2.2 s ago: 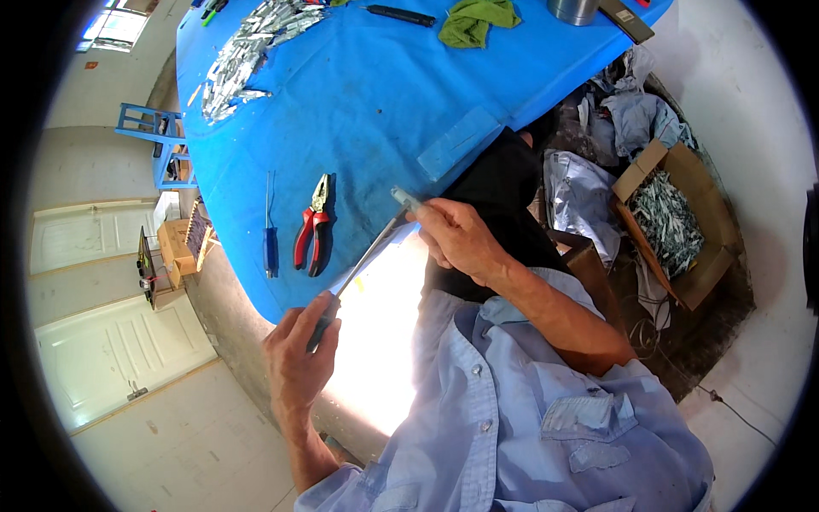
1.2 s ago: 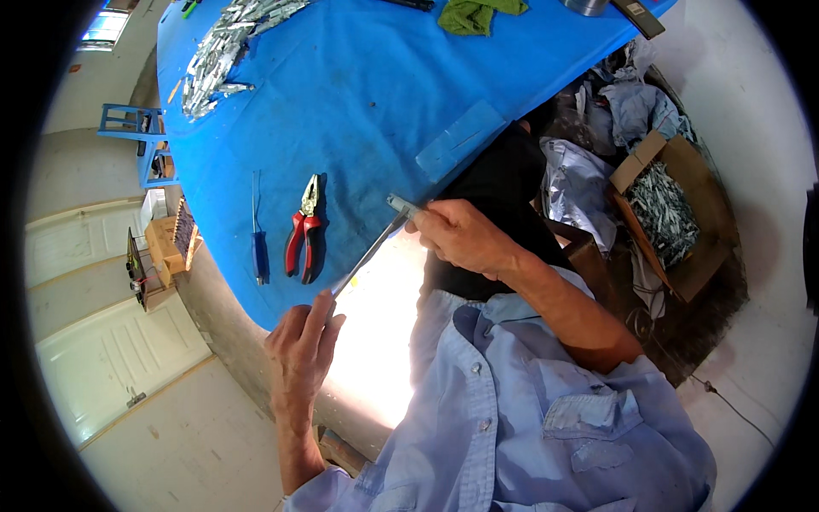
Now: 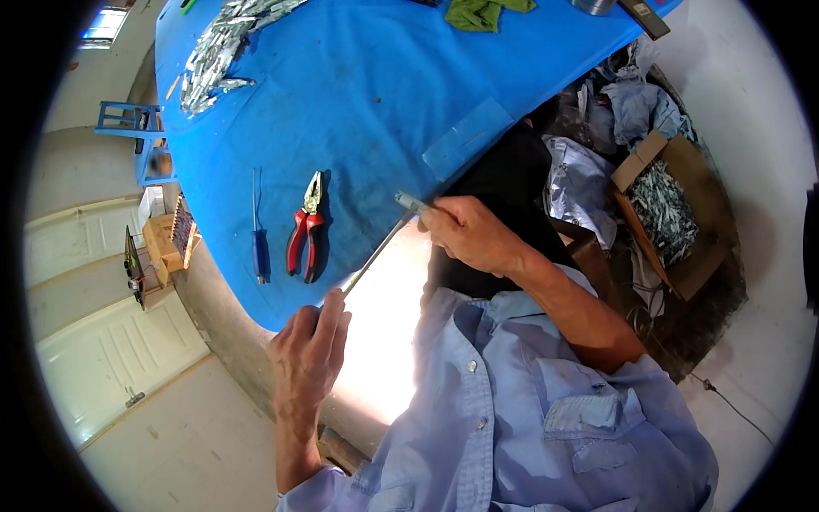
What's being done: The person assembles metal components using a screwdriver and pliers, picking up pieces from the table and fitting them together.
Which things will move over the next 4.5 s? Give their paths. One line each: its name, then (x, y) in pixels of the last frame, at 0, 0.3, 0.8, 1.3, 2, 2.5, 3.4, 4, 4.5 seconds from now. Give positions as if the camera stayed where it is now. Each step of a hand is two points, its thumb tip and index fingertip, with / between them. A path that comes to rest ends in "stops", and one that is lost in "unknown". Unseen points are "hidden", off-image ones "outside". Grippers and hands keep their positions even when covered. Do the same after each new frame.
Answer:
large screwdriver with dark green handle: (356, 279) (359, 273) (359, 271) (353, 277) (357, 288) (343, 282) (354, 294) (365, 302) (363, 299)
left hand: (342, 320)/(336, 291) (344, 314)/(339, 282) (340, 305)/(339, 281) (338, 313)/(335, 290) (341, 328)/(338, 301) (320, 319)/(320, 291) (341, 337)/(336, 311) (354, 346)/(351, 320) (352, 341)/(347, 313)
right hand: (424, 216)/(434, 242) (424, 216)/(430, 240) (423, 218)/(437, 237) (419, 218)/(431, 233) (413, 224)/(424, 233) (410, 228)/(425, 231) stops

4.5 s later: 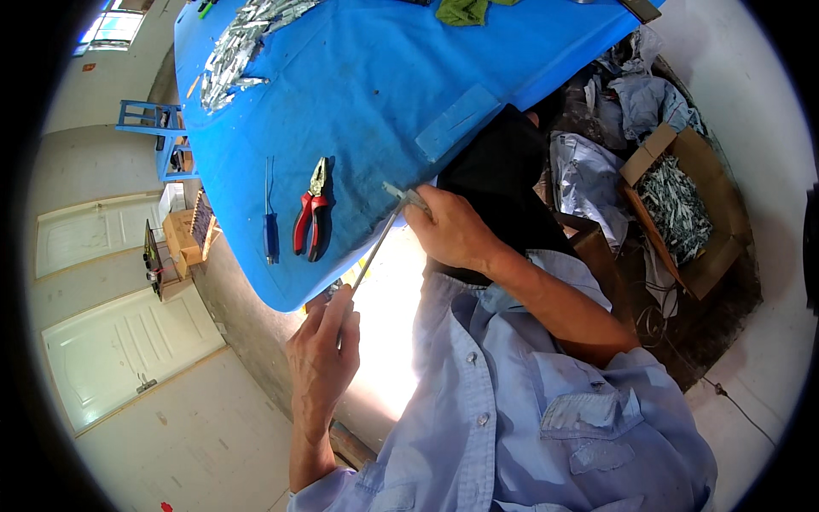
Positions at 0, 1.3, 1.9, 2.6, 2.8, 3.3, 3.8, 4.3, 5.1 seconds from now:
left hand: (348, 317)/(345, 289) (343, 316)/(341, 291) (353, 310)/(345, 281) (343, 306)/(341, 287) (347, 307)/(342, 287) (332, 301)/(330, 277) (341, 294)/(340, 275) (337, 298)/(334, 271) (336, 310)/(334, 278)

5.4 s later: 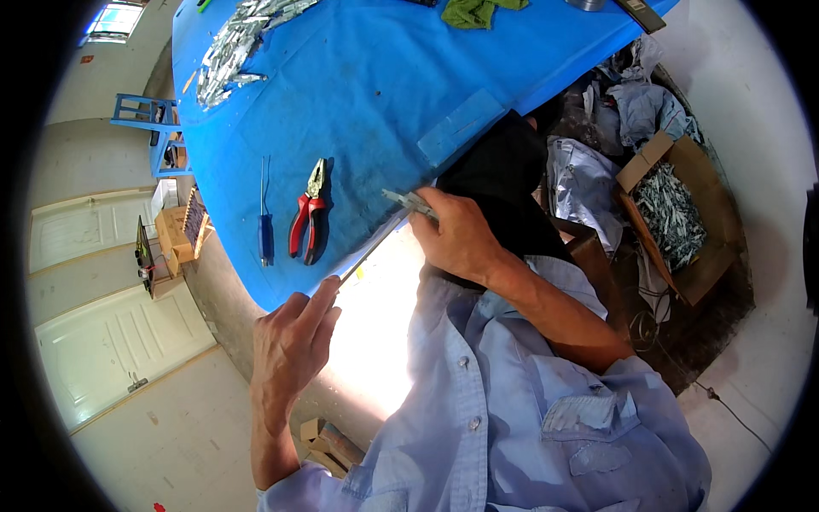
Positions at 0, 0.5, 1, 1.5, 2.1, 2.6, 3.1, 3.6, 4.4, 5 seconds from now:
left hand: (331, 312)/(332, 281) (329, 303)/(329, 280) (331, 298)/(326, 282) (347, 302)/(347, 294) (333, 294)/(328, 282) (336, 302)/(330, 291) (341, 304)/(341, 299) (357, 306)/(357, 297) (337, 297)/(330, 285) (346, 302)/(344, 297)

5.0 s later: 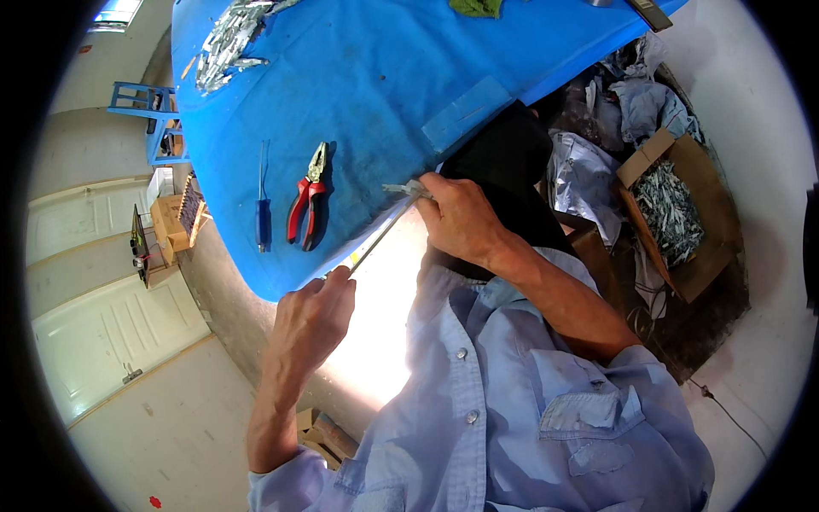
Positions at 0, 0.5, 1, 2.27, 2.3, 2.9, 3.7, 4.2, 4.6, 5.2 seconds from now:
large screwdriver with dark green handle: (356, 265) (360, 263) (353, 260) (365, 263) (365, 262) (381, 261) (391, 256) (402, 257) (409, 246) (400, 259)
silver metal hinge assembly: (413, 189) (414, 186) (413, 188) (416, 191) (415, 193) (416, 181) (426, 190) (424, 199) (413, 214) (436, 206)
left hand: (344, 289)/(343, 284) (356, 283)/(349, 281) (339, 287)/(332, 276) (355, 282)/(351, 283) (353, 282)/(349, 283) (374, 284)/(373, 282) (385, 266)/(390, 270) (396, 268)/(408, 280) (407, 255)/(416, 266) (395, 272)/(392, 285)
right hand: (419, 198)/(427, 200) (422, 195)/(430, 197) (423, 197)/(429, 198) (419, 198)/(428, 186) (418, 199)/(427, 185) (430, 177)/(410, 199) (443, 178)/(416, 202) (447, 188)/(417, 211) (440, 201)/(398, 227) (455, 191)/(427, 200)

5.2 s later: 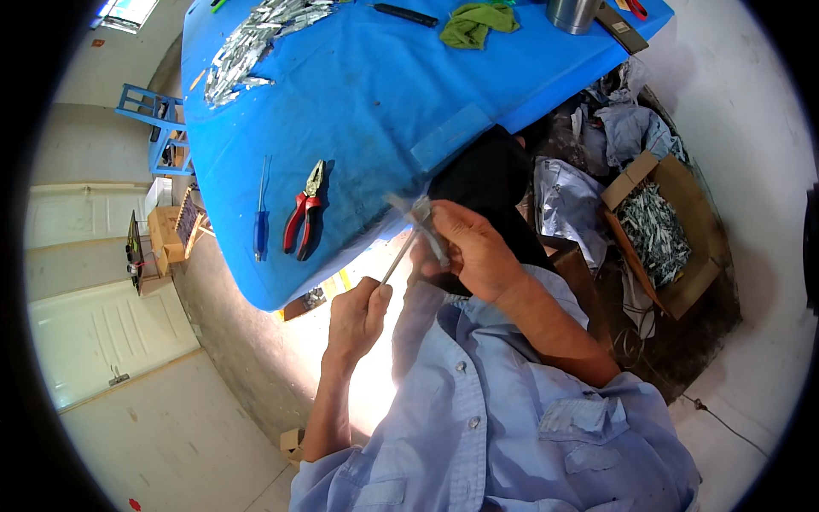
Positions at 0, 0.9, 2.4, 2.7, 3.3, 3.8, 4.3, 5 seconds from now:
large screwdriver with dark green handle: (388, 274) (393, 237) (421, 242) (395, 237) (403, 229) (408, 228) (390, 221) (398, 214)
left hand: (383, 285)/(379, 299) (403, 266)/(393, 254) (411, 263)/(402, 264) (411, 260)/(399, 262) (408, 251)/(400, 245) (411, 247)/(400, 245) (410, 243)/(400, 250) (419, 249)/(408, 244)
right hand: (438, 207)/(412, 216) (410, 252)/(407, 236) (418, 244)/(417, 242) (418, 242)/(418, 243) (417, 230)/(424, 244) (417, 232)/(427, 241) (420, 240)/(430, 245) (437, 240)/(424, 236)

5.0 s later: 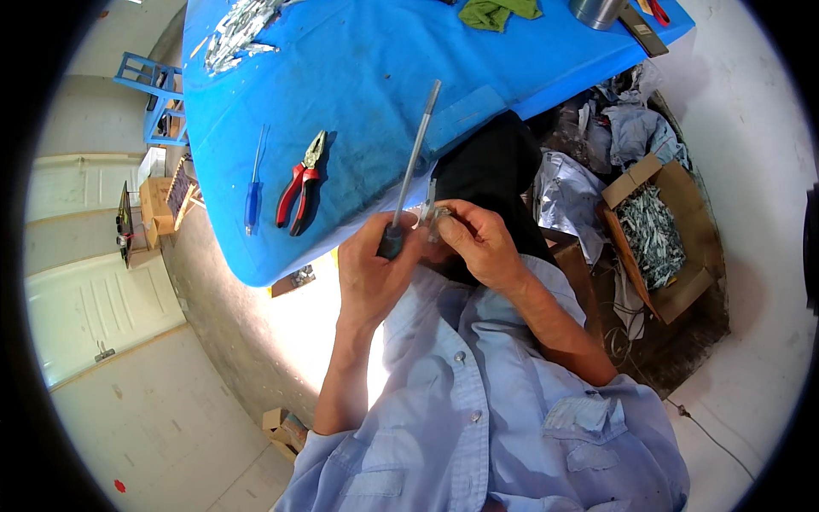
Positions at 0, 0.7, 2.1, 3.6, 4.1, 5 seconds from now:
large screwdriver with dark green handle: (403, 192) (420, 205) (273, 171) (266, 182) stops
silver metal hinge assembly: (430, 218) (433, 226) (459, 226) (440, 213) stops
left hand: (422, 231)/(409, 225) (426, 245)/(414, 245) (268, 196)/(254, 189) (422, 228)/(421, 228) (430, 239)/(422, 224) (417, 233)/(414, 224)
right hand: (440, 223)/(426, 218) (434, 245)/(423, 222) (472, 210)/(443, 201) (440, 226)/(437, 218) (455, 208)/(446, 205) (450, 216)/(433, 217)

